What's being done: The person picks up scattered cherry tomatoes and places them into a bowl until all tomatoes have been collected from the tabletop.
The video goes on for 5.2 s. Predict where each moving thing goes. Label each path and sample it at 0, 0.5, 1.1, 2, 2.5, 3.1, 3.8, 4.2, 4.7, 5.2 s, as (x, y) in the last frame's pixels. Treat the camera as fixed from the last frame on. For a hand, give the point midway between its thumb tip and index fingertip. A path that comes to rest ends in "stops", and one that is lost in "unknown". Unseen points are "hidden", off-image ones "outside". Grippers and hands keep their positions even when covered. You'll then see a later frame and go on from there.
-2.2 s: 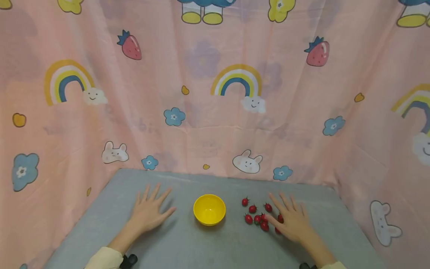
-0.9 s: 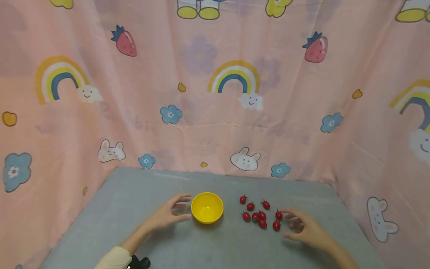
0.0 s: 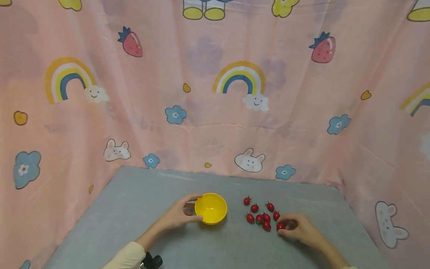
red cherry tomato: (280, 227) (283, 224) (281, 215) (259, 201) (244, 198) (227, 200) (206, 213) stops
right hand: (282, 226) (284, 223) (284, 214) (263, 201) (249, 198) (233, 199) (233, 201) (249, 201) (267, 203) (281, 208)

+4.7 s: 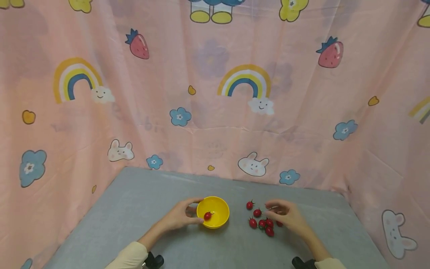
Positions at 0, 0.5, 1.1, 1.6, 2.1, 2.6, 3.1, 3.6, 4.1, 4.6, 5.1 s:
red cherry tomato: (280, 223) (280, 223) (280, 223) (278, 223) (278, 221) (280, 219) (282, 218) (283, 216) (274, 210) (264, 205) (251, 205)
right hand: (271, 208) (285, 213) (285, 220) (281, 219) (280, 219) (283, 216) (286, 216) (287, 213) (280, 208) (269, 205) (256, 203)

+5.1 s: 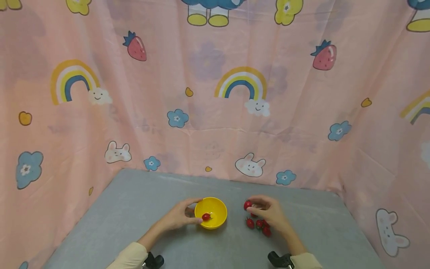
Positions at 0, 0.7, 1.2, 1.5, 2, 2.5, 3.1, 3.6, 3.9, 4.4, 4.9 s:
red cherry tomato: (248, 205) (231, 206) (224, 212) (210, 219) stops
right hand: (253, 204) (236, 205) (230, 208) (235, 207) (253, 206) (269, 208) (280, 209) (276, 208) stops

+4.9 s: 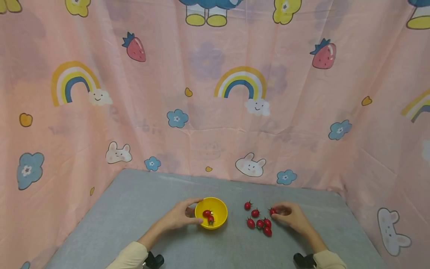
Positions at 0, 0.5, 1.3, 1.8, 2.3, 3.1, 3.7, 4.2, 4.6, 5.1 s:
red cherry tomato: (273, 211) (277, 212) (267, 207) (253, 205) (240, 205) (221, 214) (214, 218) stops
right hand: (277, 210) (282, 210) (271, 206) (259, 205) (245, 205) (229, 208) (246, 208) (264, 209) (273, 214) (276, 222)

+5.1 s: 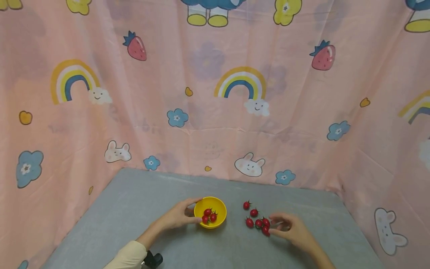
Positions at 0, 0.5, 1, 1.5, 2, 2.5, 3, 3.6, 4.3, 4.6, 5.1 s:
red cherry tomato: (266, 231) (266, 231) (266, 231) (266, 230) (270, 226) (271, 221) (268, 217) (258, 214) (246, 209) (239, 207) (231, 206)
right hand: (275, 222) (272, 226) (270, 229) (270, 229) (274, 224) (276, 219) (273, 217) (264, 213) (251, 208) (245, 206) (237, 205)

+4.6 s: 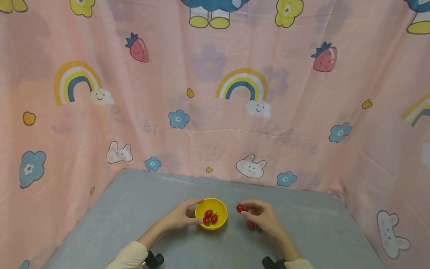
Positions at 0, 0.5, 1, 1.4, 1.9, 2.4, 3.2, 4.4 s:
red cherry tomato: (241, 208) (232, 207) (225, 212) (214, 223) stops
right hand: (246, 207) (238, 207) (231, 210) (235, 211) (252, 212) (268, 216) (270, 220) (273, 218)

